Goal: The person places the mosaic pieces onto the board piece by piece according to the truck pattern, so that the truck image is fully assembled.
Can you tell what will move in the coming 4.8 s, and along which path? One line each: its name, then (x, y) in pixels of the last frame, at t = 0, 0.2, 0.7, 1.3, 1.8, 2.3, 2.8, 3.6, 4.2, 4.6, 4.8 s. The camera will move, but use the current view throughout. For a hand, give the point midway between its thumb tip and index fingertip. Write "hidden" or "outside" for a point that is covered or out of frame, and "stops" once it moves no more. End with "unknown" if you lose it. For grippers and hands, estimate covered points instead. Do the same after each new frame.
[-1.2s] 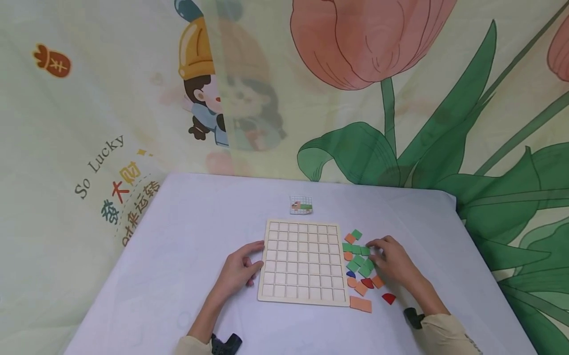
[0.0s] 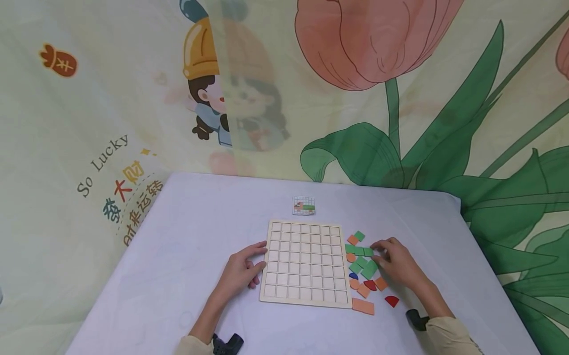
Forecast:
green square tile: (368, 252) (369, 252) (367, 252) (361, 253) (350, 257) (341, 259) stops
right hand: (371, 256) (371, 255) (371, 256) (365, 258) (353, 261) (344, 262) (342, 263) (341, 264) (346, 261) (358, 263) (364, 265)

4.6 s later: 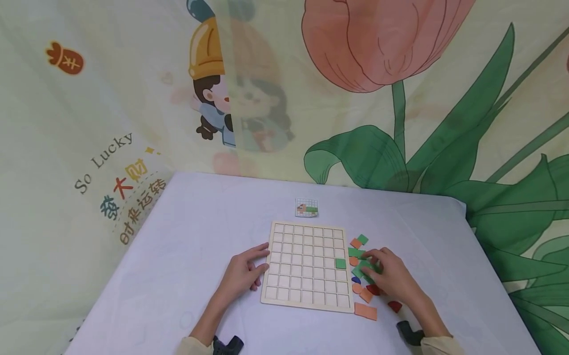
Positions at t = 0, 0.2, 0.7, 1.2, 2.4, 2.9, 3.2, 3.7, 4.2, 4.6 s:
green square tile: (375, 269) (375, 269) (375, 270) (374, 269) (378, 266) (379, 266) (375, 265) (368, 267) (355, 270) (346, 274)
right hand: (361, 266) (367, 268) (375, 274) (378, 273) (381, 271) (382, 271) (379, 271) (369, 271) (356, 275) (348, 278)

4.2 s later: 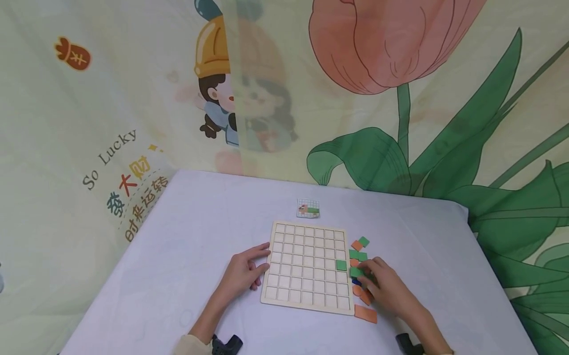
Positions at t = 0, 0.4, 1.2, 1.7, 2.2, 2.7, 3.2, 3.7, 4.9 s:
green square tile: (356, 272) (347, 275) (343, 277) stops
right hand: (357, 276) (348, 280) (344, 281) (343, 282) (344, 280) (357, 280) (365, 280) (372, 282) (377, 282)

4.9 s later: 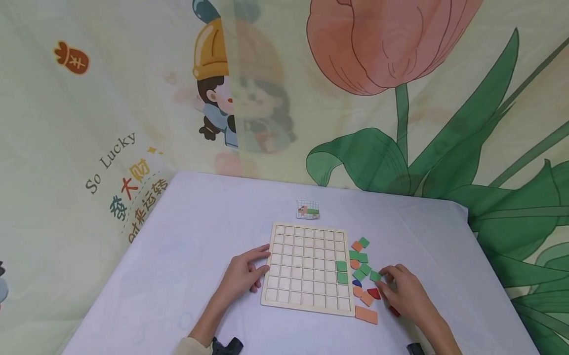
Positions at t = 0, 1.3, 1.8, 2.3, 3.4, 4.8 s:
green square tile: (375, 276) (349, 270) (339, 267) (333, 265) stops
right hand: (378, 283) (349, 274) (339, 272) (333, 270) (331, 268) (358, 273)

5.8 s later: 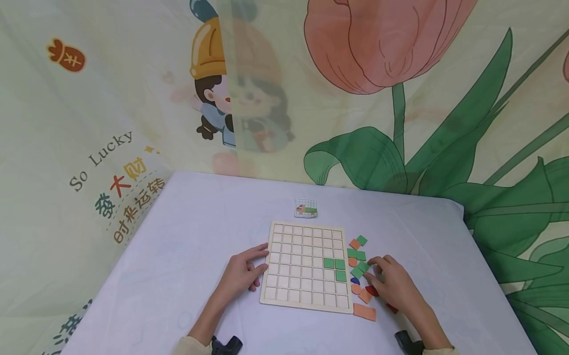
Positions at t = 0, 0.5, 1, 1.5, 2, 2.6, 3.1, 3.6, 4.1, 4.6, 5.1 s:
green square tile: (363, 266) (363, 266) (364, 266) (359, 266) (338, 272) (330, 274) stops
right hand: (366, 274) (366, 273) (367, 273) (362, 272) (340, 276) (332, 278) (331, 279) (331, 279) (331, 279) (348, 266) (360, 262)

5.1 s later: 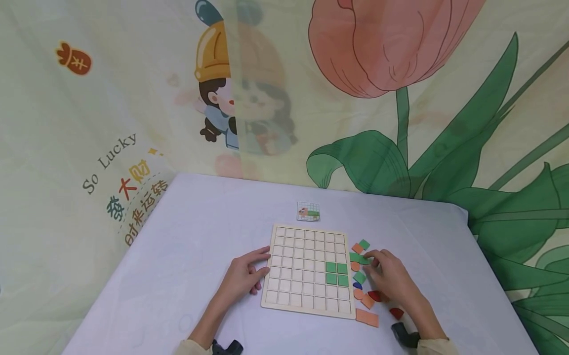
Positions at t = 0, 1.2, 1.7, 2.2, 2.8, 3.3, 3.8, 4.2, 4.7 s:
green square tile: (364, 260) (364, 261) (348, 268) (331, 268) (321, 267) stops
right hand: (362, 266) (365, 267) (350, 273) (331, 274) (321, 271) (320, 270) (320, 270) (334, 270) (353, 280)

